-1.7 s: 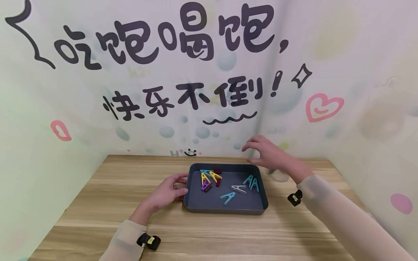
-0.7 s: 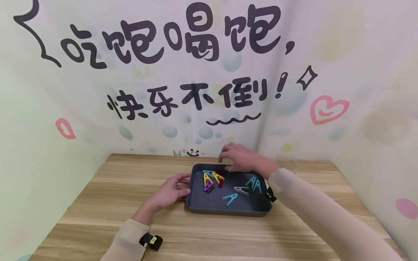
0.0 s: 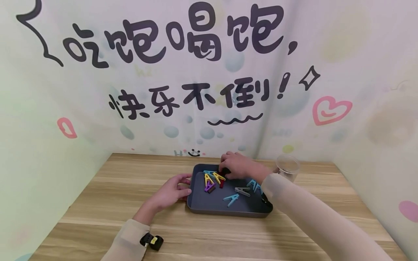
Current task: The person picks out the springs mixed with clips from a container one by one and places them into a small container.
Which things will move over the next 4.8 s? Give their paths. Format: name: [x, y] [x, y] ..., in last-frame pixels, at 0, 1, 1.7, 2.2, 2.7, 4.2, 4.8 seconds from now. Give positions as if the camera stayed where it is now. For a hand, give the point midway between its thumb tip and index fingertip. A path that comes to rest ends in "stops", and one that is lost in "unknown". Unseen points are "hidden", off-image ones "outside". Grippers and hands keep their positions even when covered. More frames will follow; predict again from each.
dark red spring: [223, 173] [232, 167] [235, 162] [242, 160] [251, 157] [289, 157] [283, 180]
right hand: [221, 174] [227, 170] [233, 164] [241, 163] [249, 160] [286, 161] [288, 158]

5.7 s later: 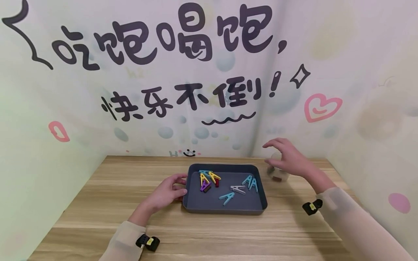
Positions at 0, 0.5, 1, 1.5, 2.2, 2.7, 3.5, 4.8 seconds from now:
red spring: [217, 183] [217, 183] [217, 183] [217, 183] [217, 183] [217, 182] [218, 181] [233, 165]
right hand: [263, 154] [250, 156] [237, 160] [227, 167] [217, 177] [217, 182] [218, 184] [233, 166]

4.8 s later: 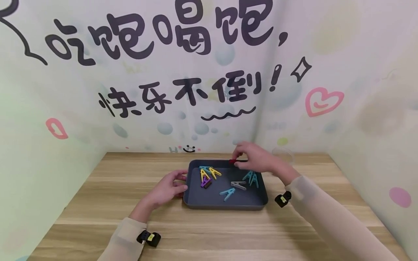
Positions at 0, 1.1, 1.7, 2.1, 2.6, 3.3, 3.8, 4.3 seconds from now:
red spring: [233, 161] [261, 154] [277, 150] [282, 151] [284, 171] [284, 171] hidden hidden
right hand: [233, 163] [260, 157] [276, 153] [282, 154] [282, 150] [269, 148] [257, 149] [247, 151]

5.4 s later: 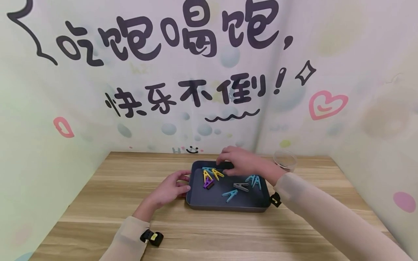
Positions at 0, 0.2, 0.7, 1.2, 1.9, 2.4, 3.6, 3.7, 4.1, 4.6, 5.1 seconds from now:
brown spring: [210, 186] [210, 186] [210, 186] [212, 185] [215, 183] [220, 176] [238, 163] [240, 163] [250, 159] [264, 156] [280, 154]
right hand: [220, 169] [216, 173] [212, 183] [211, 186] [215, 184] [221, 177] [237, 165] [240, 164] [250, 161] [264, 159] [280, 156]

